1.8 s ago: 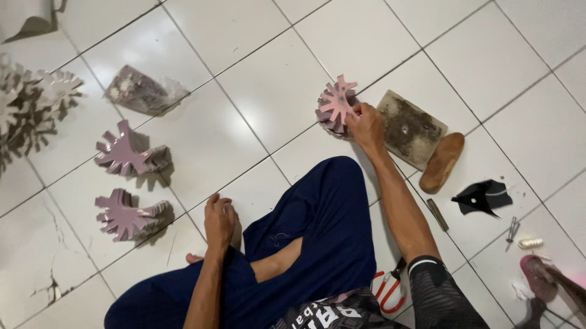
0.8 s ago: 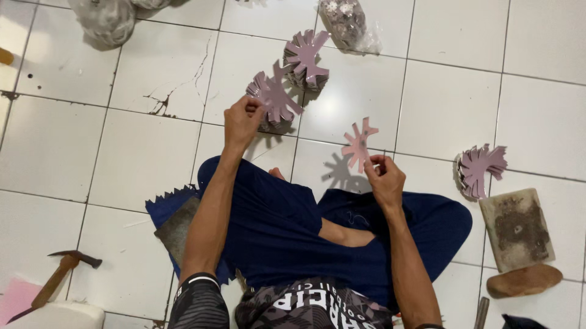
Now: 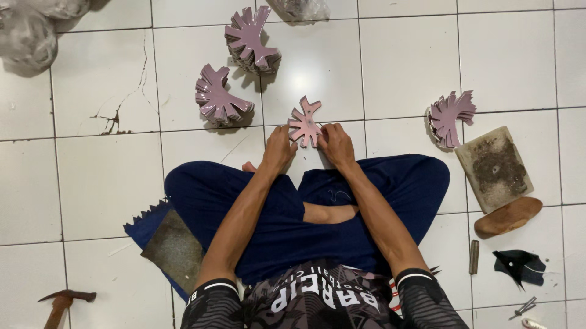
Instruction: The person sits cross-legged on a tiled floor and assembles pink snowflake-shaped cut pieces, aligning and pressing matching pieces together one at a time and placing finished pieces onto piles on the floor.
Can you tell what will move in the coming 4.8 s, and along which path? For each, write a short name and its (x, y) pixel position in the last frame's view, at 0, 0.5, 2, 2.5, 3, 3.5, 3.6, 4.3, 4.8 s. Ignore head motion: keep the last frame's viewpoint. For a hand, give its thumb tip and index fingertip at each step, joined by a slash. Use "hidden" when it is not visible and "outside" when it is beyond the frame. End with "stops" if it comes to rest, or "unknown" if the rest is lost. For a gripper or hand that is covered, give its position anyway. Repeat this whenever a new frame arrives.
light pink snowflake-shaped template: (305, 123) (307, 123) (314, 127) (315, 127) (312, 126) (305, 118) (304, 117) (304, 114) (322, 128)
left hand: (295, 143)/(289, 126) (299, 137)/(297, 134) (303, 146)/(309, 138) (304, 147)/(308, 139) (306, 147)/(313, 135) (301, 143)/(306, 131) (301, 142)/(306, 129) (298, 137)/(307, 123) (306, 138)/(306, 127)
right hand: (320, 134)/(323, 129) (320, 136)/(323, 130) (329, 143)/(332, 139) (330, 141)/(334, 136) (342, 125)/(338, 124) (313, 120)/(313, 118) (312, 118)/(312, 116) (316, 101)/(316, 98) (335, 138)/(340, 132)

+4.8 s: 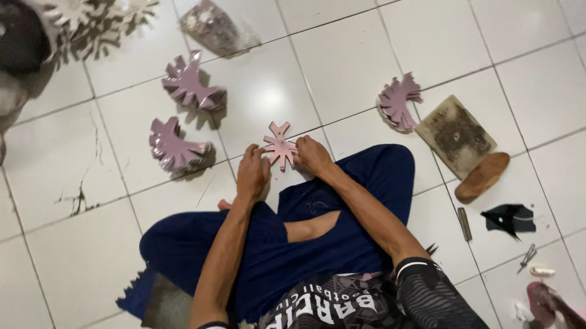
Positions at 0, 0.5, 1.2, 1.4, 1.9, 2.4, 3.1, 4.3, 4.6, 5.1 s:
light pink snowflake-shaped template: (280, 146) (430, 94) (396, 99) (336, 128) (291, 144) (274, 149) (269, 153) (273, 155) stops
glossy mauve snowflake-shaped piece: (280, 148) (394, 101) (407, 102) stops
glossy mauve snowflake-shaped piece: (174, 144) (174, 144) (174, 144) (174, 144) (187, 139) (271, 147) (271, 147) (275, 151) hidden hidden
thin metal marking pin: hidden hidden (417, 106) (356, 132) (313, 149) hidden hidden hidden hidden hidden
left hand: (267, 160)/(263, 150) (309, 156)/(307, 151) (291, 162)/(288, 155) (221, 169)/(212, 163) (173, 164)/(163, 162) (264, 170)/(258, 166) (264, 170)/(258, 164) (270, 172)/(265, 168) stops
right hand: (297, 151)/(300, 144) (438, 106)/(442, 104) (407, 119)/(407, 115) (349, 145)/(348, 141) (306, 161)/(305, 158) (289, 159)/(290, 152) (286, 164)/(287, 157) stops

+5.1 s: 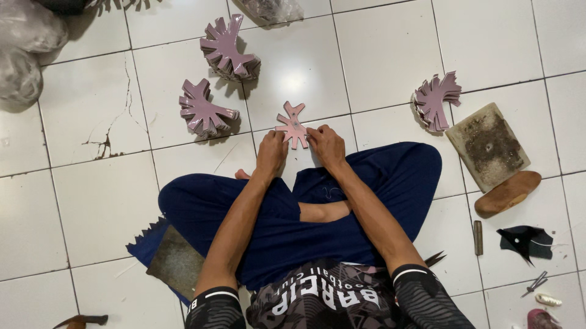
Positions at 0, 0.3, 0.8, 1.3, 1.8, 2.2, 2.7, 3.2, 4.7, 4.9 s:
light pink snowflake-shaped template: (293, 125) (294, 127) (294, 127) (294, 129) (294, 129) (294, 129) (293, 128) (294, 127) (285, 115) (285, 114)
left hand: (287, 141)/(284, 136) (288, 143)/(286, 139) (287, 144)/(286, 139) (288, 147)/(290, 143) (285, 149)/(287, 146) (286, 149)/(293, 136) (286, 147)/(292, 135) (289, 148)/(295, 132) (283, 138)/(288, 125) (283, 137)/(288, 124)
right hand: (308, 138)/(308, 130) (312, 140)/(314, 132) (313, 141)/(314, 136) (314, 143)/(317, 138) (317, 144)/(319, 140) (316, 144)/(319, 141) (316, 142)/(320, 140) (317, 141)/(321, 138) (294, 100)/(293, 100) (292, 101)/(290, 100)

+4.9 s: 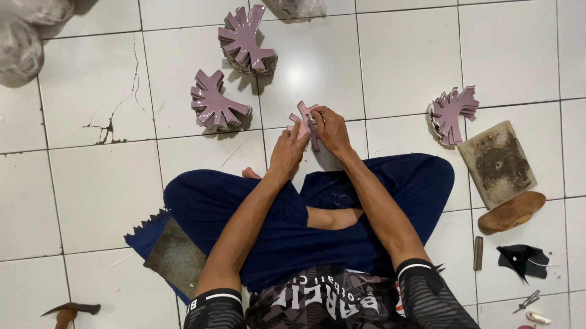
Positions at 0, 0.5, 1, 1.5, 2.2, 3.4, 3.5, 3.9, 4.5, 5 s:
light pink snowflake-shaped template: (305, 124) (308, 125) (446, 115) (502, 110) (451, 104) (322, 138) (318, 137) (318, 140) (321, 141) (323, 143)
glossy mauve snowflake-shaped piece: hidden hidden (412, 114) (452, 113) (455, 119) stops
glossy mauve snowflake-shaped piece: (214, 100) (214, 100) (214, 100) (214, 100) (214, 100) (312, 130) (311, 130) (310, 132) hidden hidden
left hand: (299, 147)/(306, 133) (300, 148)/(308, 135) (344, 154)/(347, 145) (477, 133)/(485, 106) (314, 150)/(309, 146) (306, 155)/(302, 146) (306, 153)/(302, 144) (309, 154)/(306, 148) (312, 156)/(309, 150) (313, 158)/(317, 151)
right hand: (315, 113)/(313, 112) (323, 140)/(327, 128) (450, 141)/(463, 134) (502, 131)/(509, 130) (455, 130)/(457, 124) (336, 152)/(340, 143) (333, 151)/(335, 143) (333, 152)/(336, 145) (336, 154)/(339, 148) (340, 159)/(345, 148)

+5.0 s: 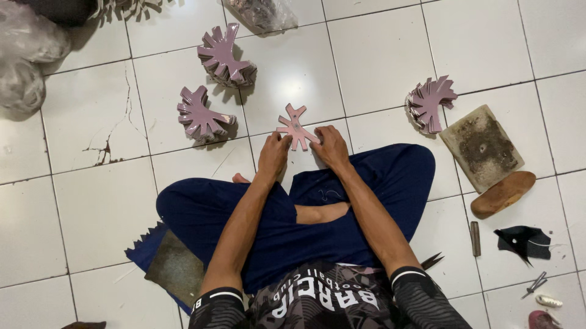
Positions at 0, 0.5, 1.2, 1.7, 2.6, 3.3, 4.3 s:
light pink snowflake-shaped template: (295, 128) (294, 130) (293, 129) (294, 129) (294, 128) (295, 127) (281, 115)
left hand: (288, 144)/(291, 137) (286, 146)/(289, 140) (285, 148)/(287, 142) (285, 148)/(288, 140) (286, 147)/(289, 141) (286, 147)/(288, 142) (279, 142)/(285, 125)
right hand: (313, 142)/(316, 131) (314, 146)/(316, 142) (315, 145)/(316, 140) (315, 145)/(317, 140) (315, 144)/(318, 140) (314, 142)/(316, 138) (286, 117)/(286, 112)

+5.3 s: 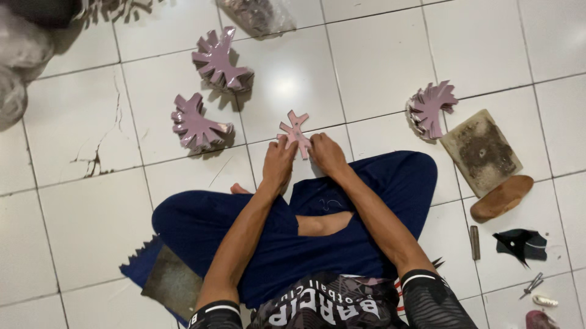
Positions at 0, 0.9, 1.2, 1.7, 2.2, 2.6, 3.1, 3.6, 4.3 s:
light pink snowflake-shaped template: (295, 133) (465, 106) (464, 112) (459, 113) (471, 109) (471, 93) (318, 124) (335, 120) (304, 135)
glossy mauve snowflake-shaped piece: (194, 122) (194, 122) (194, 122) (194, 122) (194, 122) (194, 122) (206, 117) (205, 117) (298, 134)
thin metal marking pin: hidden hidden hidden hidden hidden hidden (348, 131) (365, 131) (326, 133)
left hand: (288, 157)/(294, 141) (329, 158)/(329, 149) (321, 165)/(321, 156) (315, 168)/(316, 159) (338, 159)/(337, 152) (322, 161)/(318, 155) (198, 143)/(193, 139) (196, 138)/(187, 137) (292, 151)/(287, 140)
right hand: (308, 147)/(312, 141) (466, 123)/(474, 124) (467, 128)/(475, 130) (464, 128)/(472, 129) (472, 127)/(481, 124) (475, 114)/(472, 111) (337, 139)/(334, 137) (350, 137)/(347, 133) (320, 143)/(320, 140)

